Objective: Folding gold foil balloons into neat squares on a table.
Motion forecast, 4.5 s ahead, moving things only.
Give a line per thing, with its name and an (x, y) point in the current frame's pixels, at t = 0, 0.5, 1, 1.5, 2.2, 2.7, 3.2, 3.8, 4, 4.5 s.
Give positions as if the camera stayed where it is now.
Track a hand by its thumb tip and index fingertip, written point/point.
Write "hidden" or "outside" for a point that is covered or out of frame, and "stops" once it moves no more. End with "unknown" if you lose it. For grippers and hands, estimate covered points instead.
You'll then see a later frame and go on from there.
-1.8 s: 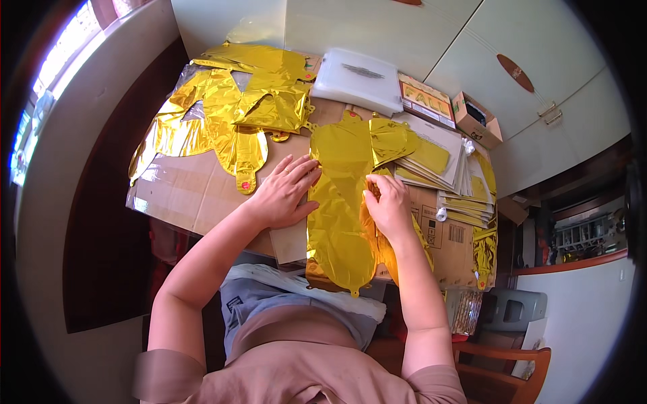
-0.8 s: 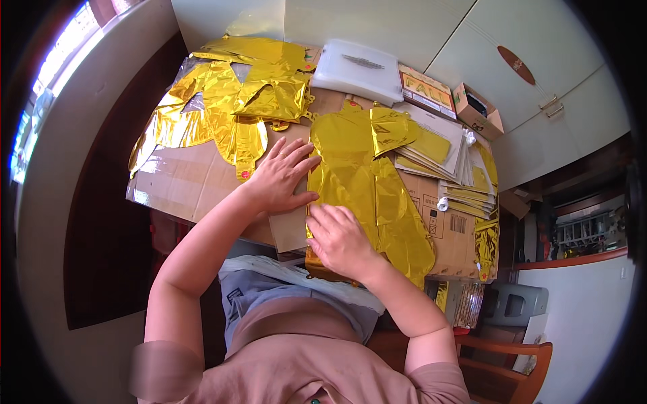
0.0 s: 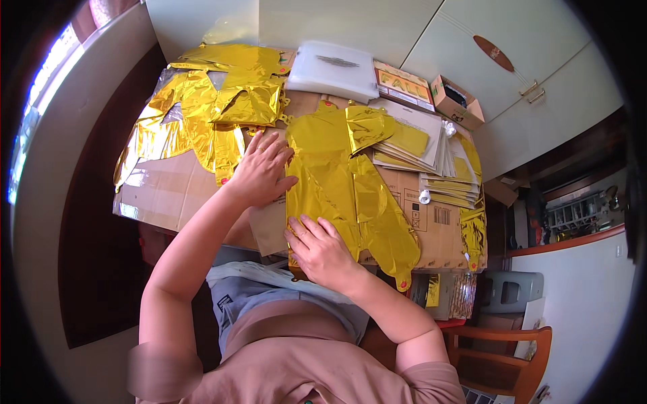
left hand: (291, 178)/(290, 150) (300, 189)/(302, 161) (298, 200)/(302, 163) stops
right hand: (297, 253)/(290, 232) (296, 255)/(289, 233) (333, 239)/(335, 225) (388, 209)/(394, 214) (393, 214)/(394, 216) (318, 226)/(326, 224) (369, 145)/(365, 150) (356, 151)/(348, 139) (330, 163)/(336, 136) (363, 167)/(363, 151)

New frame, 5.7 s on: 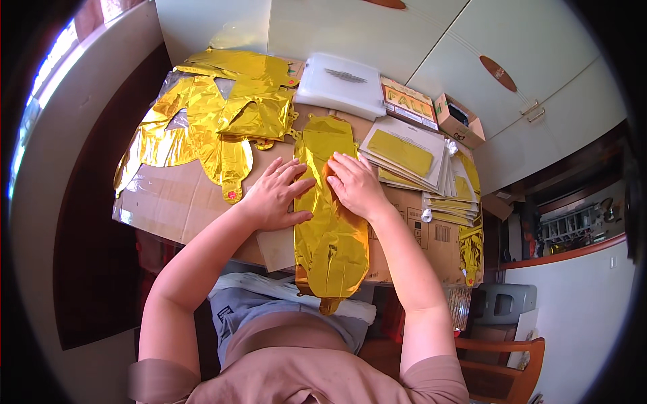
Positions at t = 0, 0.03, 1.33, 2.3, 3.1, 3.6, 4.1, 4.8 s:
gold foil balloon: (329, 207) (328, 207) (331, 207) (332, 205) (333, 204) (357, 214) stops
stack of packaged gold balloons: (402, 155) (402, 155) (402, 155) (443, 160) stops
white backing card: (277, 244) (277, 244) (277, 244) (277, 244) (277, 244) (291, 229) stops
left hand: (308, 215)/(314, 179) (309, 215)/(314, 179) (308, 214)/(311, 177) (304, 215)/(309, 178) (307, 215)/(311, 179) (340, 219)/(344, 183) (334, 216)/(339, 184) (327, 212)/(340, 178)
right hand: (331, 178)/(332, 161) (331, 177)/(332, 160) (359, 175)/(361, 187) (435, 176)/(433, 158) (402, 181)/(404, 159) (386, 203)/(391, 189) (390, 188)/(393, 185) (381, 201)/(386, 209)

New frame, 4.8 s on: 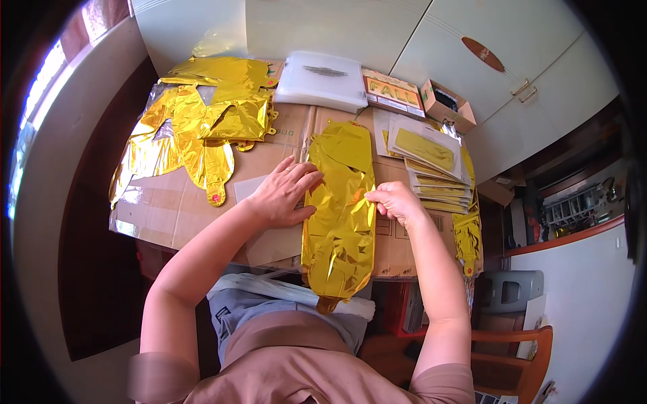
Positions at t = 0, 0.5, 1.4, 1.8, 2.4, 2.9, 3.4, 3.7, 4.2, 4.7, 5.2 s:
left hand: (312, 209)/(322, 174) (322, 204)/(327, 181) (317, 212)/(330, 180) (319, 216)/(334, 181) (320, 217)/(329, 181) (320, 216)/(328, 182) (322, 215)/(327, 183) (325, 195)/(324, 180) (361, 202)/(377, 192) (368, 191)/(378, 177) (371, 193)/(378, 176)
right hand: (368, 193)/(374, 201) (378, 188)/(390, 185) (360, 216)/(363, 195) (350, 225)/(353, 202) (332, 250)/(334, 226) (370, 226)/(373, 208) (366, 228)/(369, 209) (366, 227)/(368, 209) (366, 229)/(369, 209) (365, 229)/(368, 209) (366, 242)/(369, 222)

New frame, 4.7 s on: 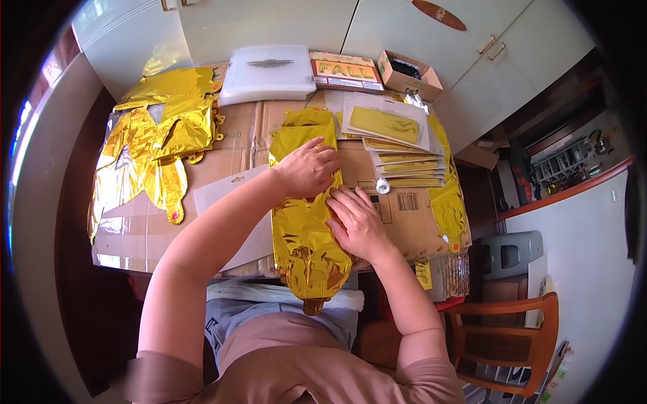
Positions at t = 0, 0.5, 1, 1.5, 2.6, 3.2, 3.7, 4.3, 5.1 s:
left hand: (330, 180)/(339, 163) (334, 180)/(339, 161) (334, 180)/(338, 161) (334, 180)/(338, 161) (334, 146)/(335, 138) (328, 133)/(331, 121) (290, 244)/(301, 235) (294, 245)/(308, 231) (295, 245)/(309, 231)
right hand: (331, 220)/(331, 199) (335, 234)/(334, 213) (348, 282)/(343, 268) (369, 241)/(369, 228) (333, 229)/(337, 206) (331, 229)/(335, 206) (332, 227)/(337, 204) (335, 225)/(337, 204) (349, 281)/(349, 278)

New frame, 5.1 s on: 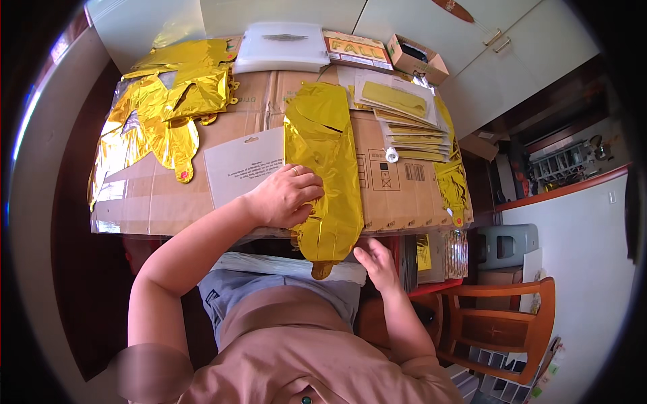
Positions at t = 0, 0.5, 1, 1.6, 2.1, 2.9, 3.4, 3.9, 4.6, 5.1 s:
gold foil balloon: (326, 172) (324, 175) (326, 175) (324, 172) (323, 174) (324, 172) (325, 169) (326, 150) (322, 147) (318, 145)
left hand: (306, 207)/(320, 193) (307, 207)/(321, 193) (303, 206)/(320, 194) (278, 211)/(307, 185) (301, 220)/(314, 194) (294, 213)/(306, 199) (290, 202)/(300, 183) (288, 170)/(293, 150) (310, 148)/(293, 121) (317, 217)/(332, 189)
right hand: (356, 248)/(356, 246) (346, 248)/(338, 247) (359, 228)/(341, 223) (363, 225)/(342, 216) (361, 229)/(339, 222) (366, 213)/(364, 195) (361, 205)/(358, 195) (356, 188)/(359, 188) (351, 190)/(361, 193) (349, 190)/(363, 196)

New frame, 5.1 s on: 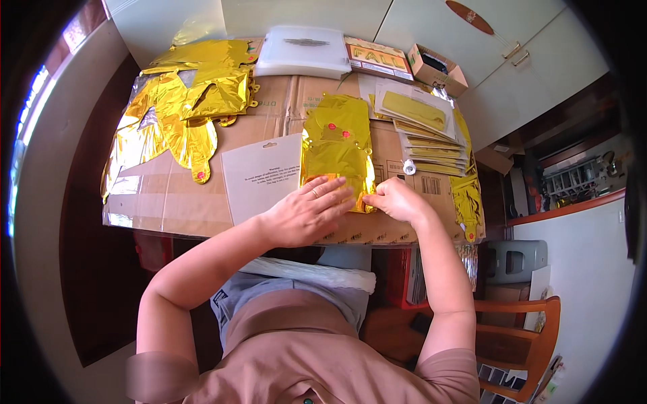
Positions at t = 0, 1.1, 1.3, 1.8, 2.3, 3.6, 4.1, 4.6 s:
left hand: (332, 226)/(348, 199) (343, 233)/(340, 184) unknown
right hand: (365, 200)/(379, 207) (364, 198)/(375, 208) (364, 198)/(371, 206) (371, 199)/(382, 205) (373, 191)/(380, 190) (335, 202)/(341, 172) (332, 205)/(338, 175) (341, 201)/(346, 169)

